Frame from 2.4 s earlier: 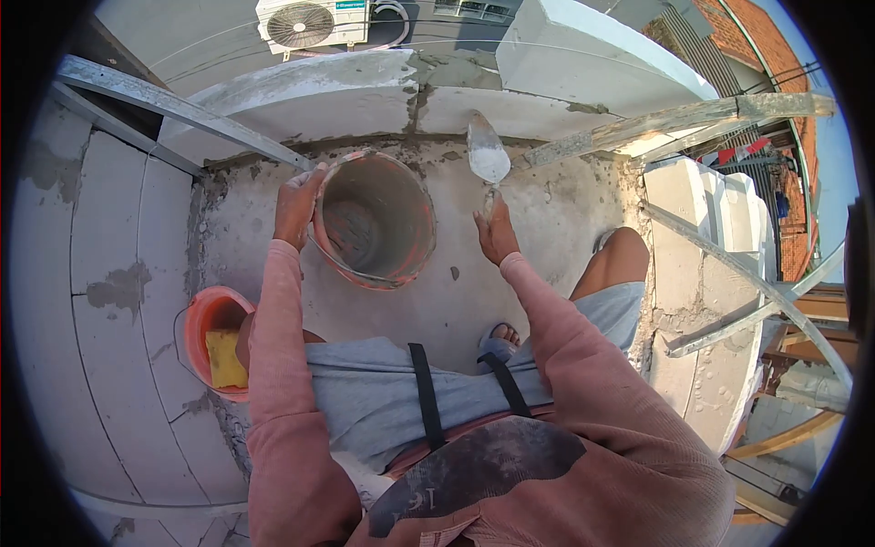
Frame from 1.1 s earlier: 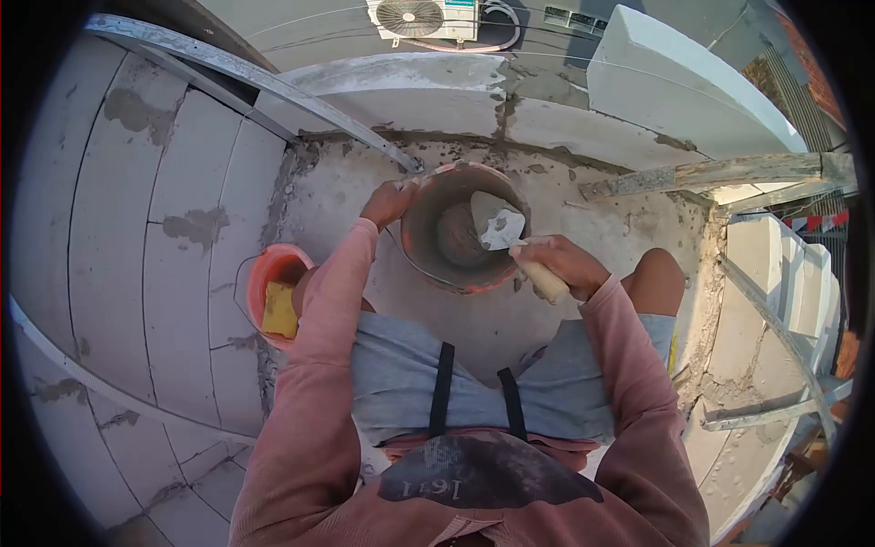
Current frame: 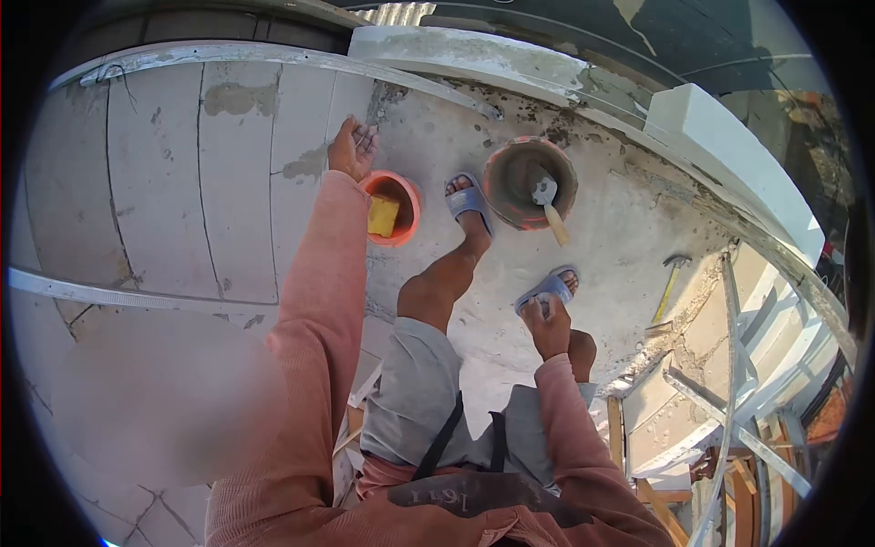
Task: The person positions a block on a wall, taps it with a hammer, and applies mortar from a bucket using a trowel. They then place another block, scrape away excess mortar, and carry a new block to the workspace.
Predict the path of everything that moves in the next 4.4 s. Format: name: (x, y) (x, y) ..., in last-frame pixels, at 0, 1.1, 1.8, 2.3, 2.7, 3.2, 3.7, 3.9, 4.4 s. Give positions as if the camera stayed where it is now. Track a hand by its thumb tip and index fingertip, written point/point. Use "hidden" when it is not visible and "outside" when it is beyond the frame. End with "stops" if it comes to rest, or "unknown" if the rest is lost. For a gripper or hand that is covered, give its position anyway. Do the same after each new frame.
thin white guide string: hidden hidden hidden hidden hidden hidden hidden (359, 34) (293, 29)
left hand: (355, 116)/(359, 121) (350, 66)/(356, 68) (348, 63)/(351, 63) (351, 64)/(351, 62) (350, 64)/(349, 60) (342, 67)/(347, 64) (312, 61)/(322, 65) (278, 55)/(291, 61) (255, 56)/(268, 54)
right hand: (535, 299)/(541, 301) (370, 29)/(376, 31) (346, 59)/(350, 58) (357, 63)/(353, 64) (347, 60)/(351, 59) (358, 62)/(362, 64) (354, 51)/(362, 54) (326, 36)/(337, 40) (291, 19)/(301, 14)

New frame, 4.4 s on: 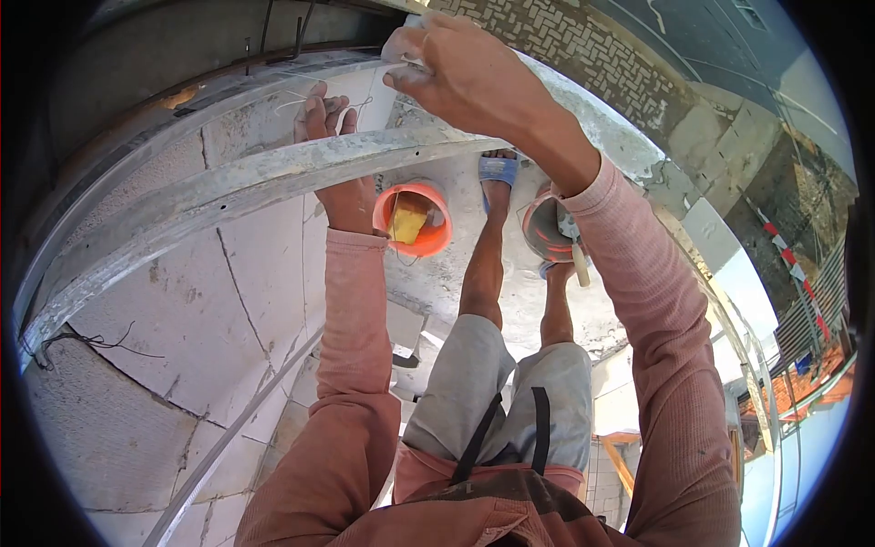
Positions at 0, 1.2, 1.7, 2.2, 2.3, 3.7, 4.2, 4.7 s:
thin white guide string: (380, 75) (361, 60) (623, 221) (628, 224) (630, 223) hidden hidden hidden
left hand: (301, 113)/(315, 94) (284, 104)/(299, 92) (290, 90)/(295, 88) (314, 109)/(295, 79) (312, 108)/(294, 79) (309, 80)/(292, 91) stops
right hand: (393, 72)/(402, 53) (324, 65)/(335, 79) (346, 111)/(350, 108) (357, 104)/(365, 90) (358, 102)/(371, 90) (236, 37)/(255, 32) (249, 47)/(259, 34) (239, 49)/(248, 35)

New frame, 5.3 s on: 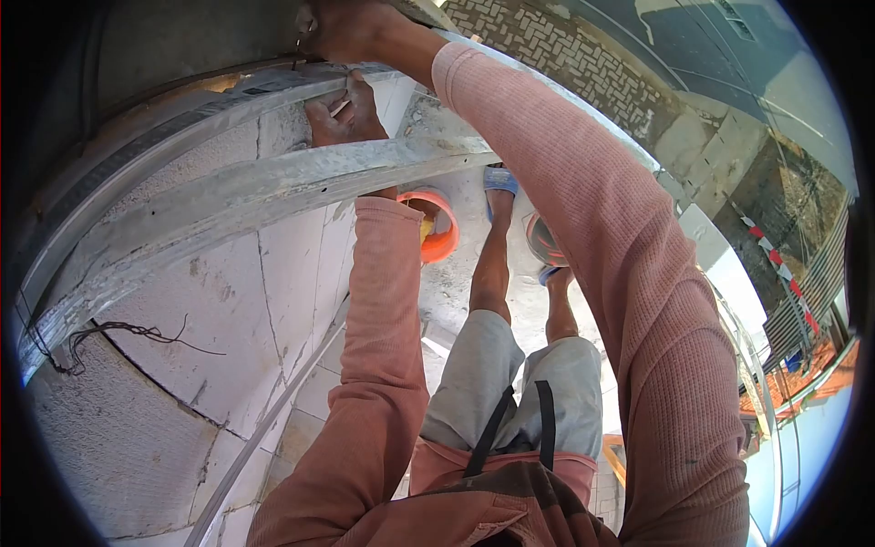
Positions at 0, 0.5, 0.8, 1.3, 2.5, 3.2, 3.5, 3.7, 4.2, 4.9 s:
thin white guide string: hidden hidden hidden (512, 147) (554, 219) stops
left hand: (359, 75)/(341, 89) (359, 75)/(340, 88) (355, 74)/(344, 91) (359, 85)/(343, 98) (540, 292)/(510, 300) (530, 288)/(504, 297) (525, 286)/(500, 294) (523, 287)/(500, 294) (522, 289)/(499, 296) (525, 295)/(497, 299)
right hand: (309, 45)/(302, 35) (324, 38)/(309, 28) (334, 41)/(336, 32) (660, 213)/(653, 196) (610, 346)/(631, 334) (609, 341)/(629, 330) (608, 340)/(629, 330) (609, 340)/(629, 330) (606, 340)/(627, 330) (595, 348)/(617, 339)

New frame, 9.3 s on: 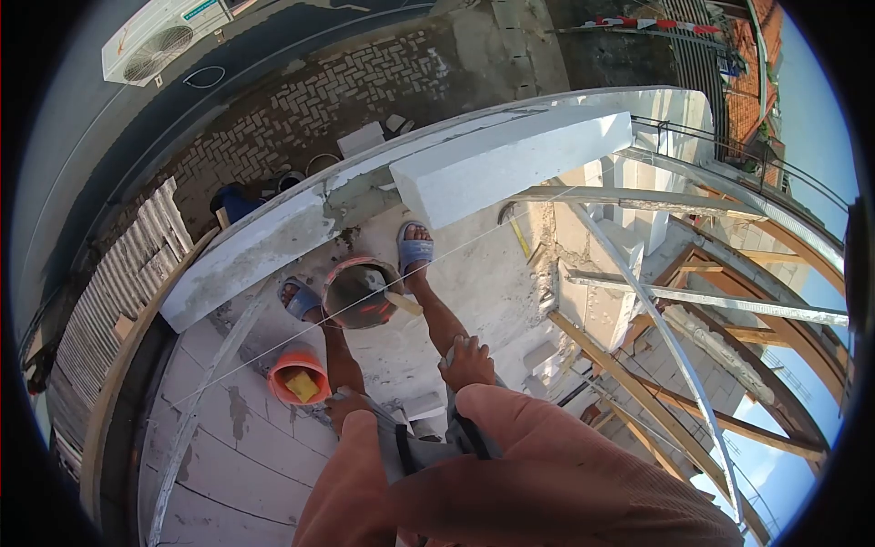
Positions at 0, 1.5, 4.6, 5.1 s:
left hand: (343, 389)/(329, 403) (327, 379)/(309, 386) unknown
right hand: (445, 364)/(462, 338) (456, 371)/(466, 364) unknown

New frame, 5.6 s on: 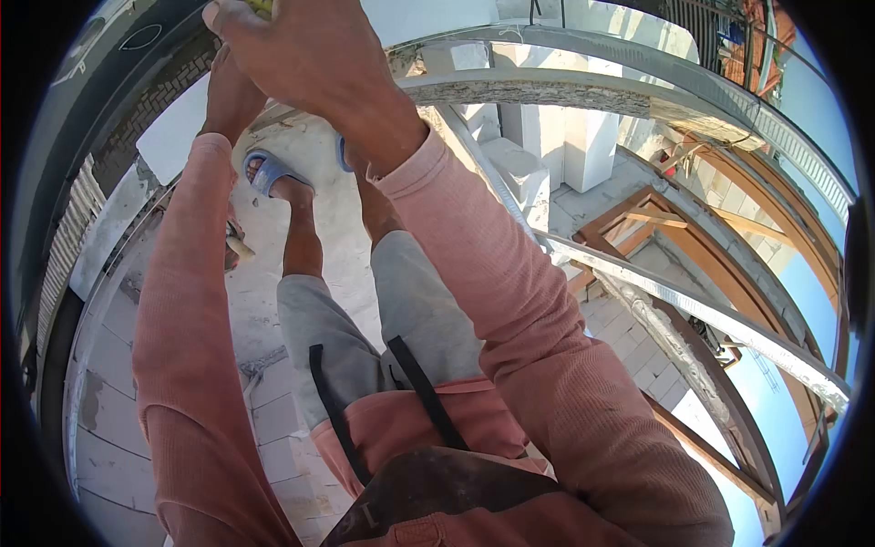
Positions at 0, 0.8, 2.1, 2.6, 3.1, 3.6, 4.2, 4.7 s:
yellow-handled claw hammer: (257, 7) (455, 298) (453, 303) (317, 300) (322, 289) (319, 290) (334, 269) (372, 231)
left hand: (289, 56)/(275, 29) (775, 158)/(782, 73) (509, 244)/(489, 175) (275, 330)/(238, 307) (261, 324)/(228, 296) (262, 323)/(230, 296) (281, 321)/(244, 301) (336, 318)/(295, 311)
right hand: (232, 18)/(263, 1) (457, 335)/(469, 340) (440, 311)/(449, 298) (334, 329)/(361, 325) (326, 316)/(356, 321) (327, 319)/(355, 322) (339, 299)/(358, 284) (393, 264)/(402, 243)

